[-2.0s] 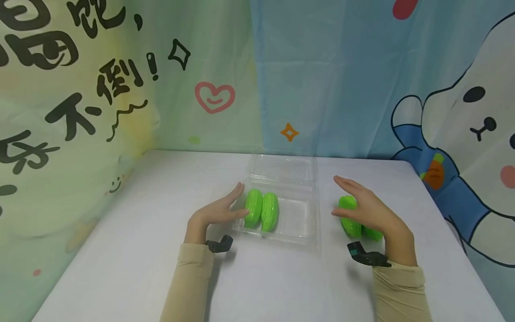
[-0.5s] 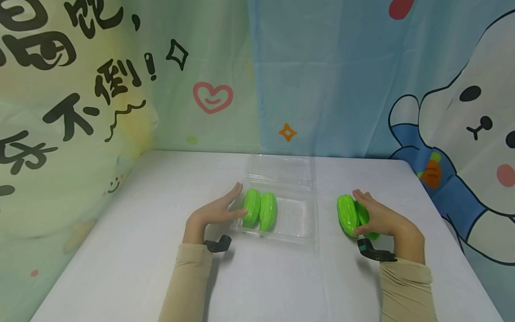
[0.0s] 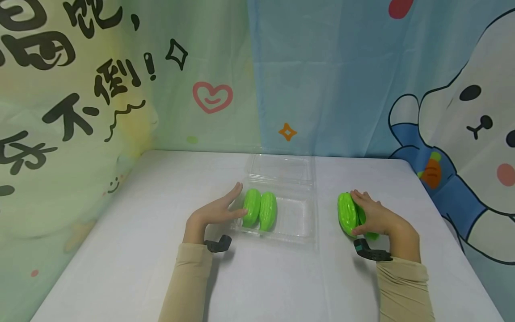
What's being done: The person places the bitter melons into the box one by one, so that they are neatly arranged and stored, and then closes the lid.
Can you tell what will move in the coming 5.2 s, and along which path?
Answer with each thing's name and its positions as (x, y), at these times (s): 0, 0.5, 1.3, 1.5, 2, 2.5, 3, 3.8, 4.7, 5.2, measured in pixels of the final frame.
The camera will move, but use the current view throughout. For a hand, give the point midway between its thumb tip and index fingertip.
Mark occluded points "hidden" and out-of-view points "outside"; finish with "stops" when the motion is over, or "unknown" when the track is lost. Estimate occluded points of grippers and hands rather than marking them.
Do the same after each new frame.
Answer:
green bitter melon: (348, 215) (347, 213) (336, 212) (336, 212) (336, 211) (336, 211) (336, 211) (337, 200) (316, 197) (303, 198)
right hand: (353, 211) (350, 210) (336, 210) (336, 210) (337, 208) (338, 207) (338, 206) (338, 197) (320, 194) (307, 196)

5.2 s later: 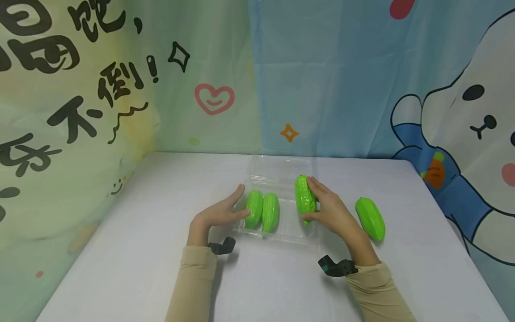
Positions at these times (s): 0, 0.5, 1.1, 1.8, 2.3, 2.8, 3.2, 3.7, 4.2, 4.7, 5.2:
green bitter melon: (305, 199) (298, 203) (291, 208) (289, 211) stops

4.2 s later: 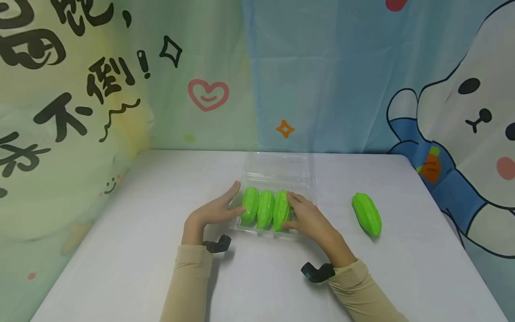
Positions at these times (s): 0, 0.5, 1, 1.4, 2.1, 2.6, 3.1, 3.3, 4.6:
right hand: (290, 208) (291, 208) (300, 201) (315, 194) (341, 188) (361, 190) (372, 198) (374, 203) (369, 208)

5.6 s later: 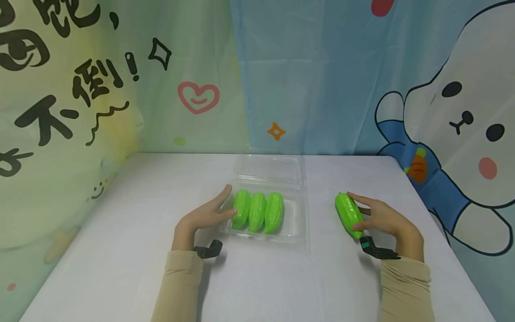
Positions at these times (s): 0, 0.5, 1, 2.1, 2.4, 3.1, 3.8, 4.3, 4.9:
green bitter melon: (349, 215) (341, 213) (337, 213) (325, 199) (315, 199) (305, 198) (294, 205) (290, 210) (290, 213)
right hand: (351, 208) (343, 207) (338, 206) (330, 192) (320, 192) (309, 192) (297, 199) (293, 204) (295, 207)

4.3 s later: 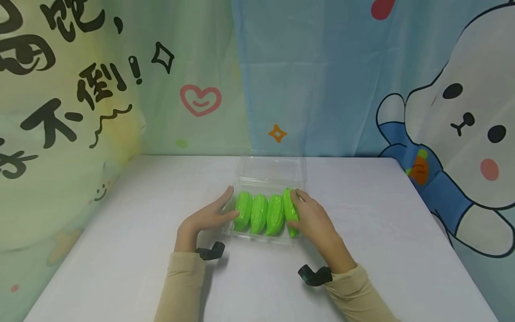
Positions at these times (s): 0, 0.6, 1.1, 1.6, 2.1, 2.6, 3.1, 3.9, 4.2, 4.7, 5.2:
right hand: (295, 206) (297, 209) (297, 210) (298, 210) (298, 211) (298, 211) (299, 211) (312, 181) (315, 173) (306, 176) (308, 170)

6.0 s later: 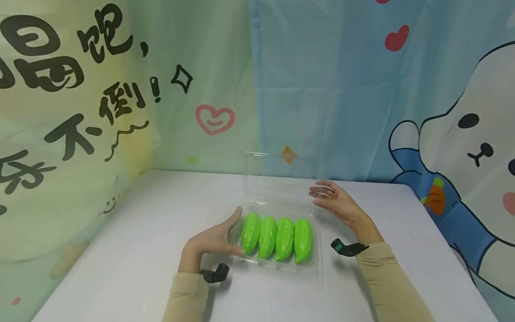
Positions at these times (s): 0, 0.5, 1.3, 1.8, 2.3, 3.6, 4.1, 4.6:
clear plastic box with hinged lid: (279, 221) (278, 226) (277, 233) (277, 235) (278, 235) stops
right hand: (320, 191) (323, 194) (323, 210) (324, 218) (323, 218) (324, 224) (324, 230) (330, 235)

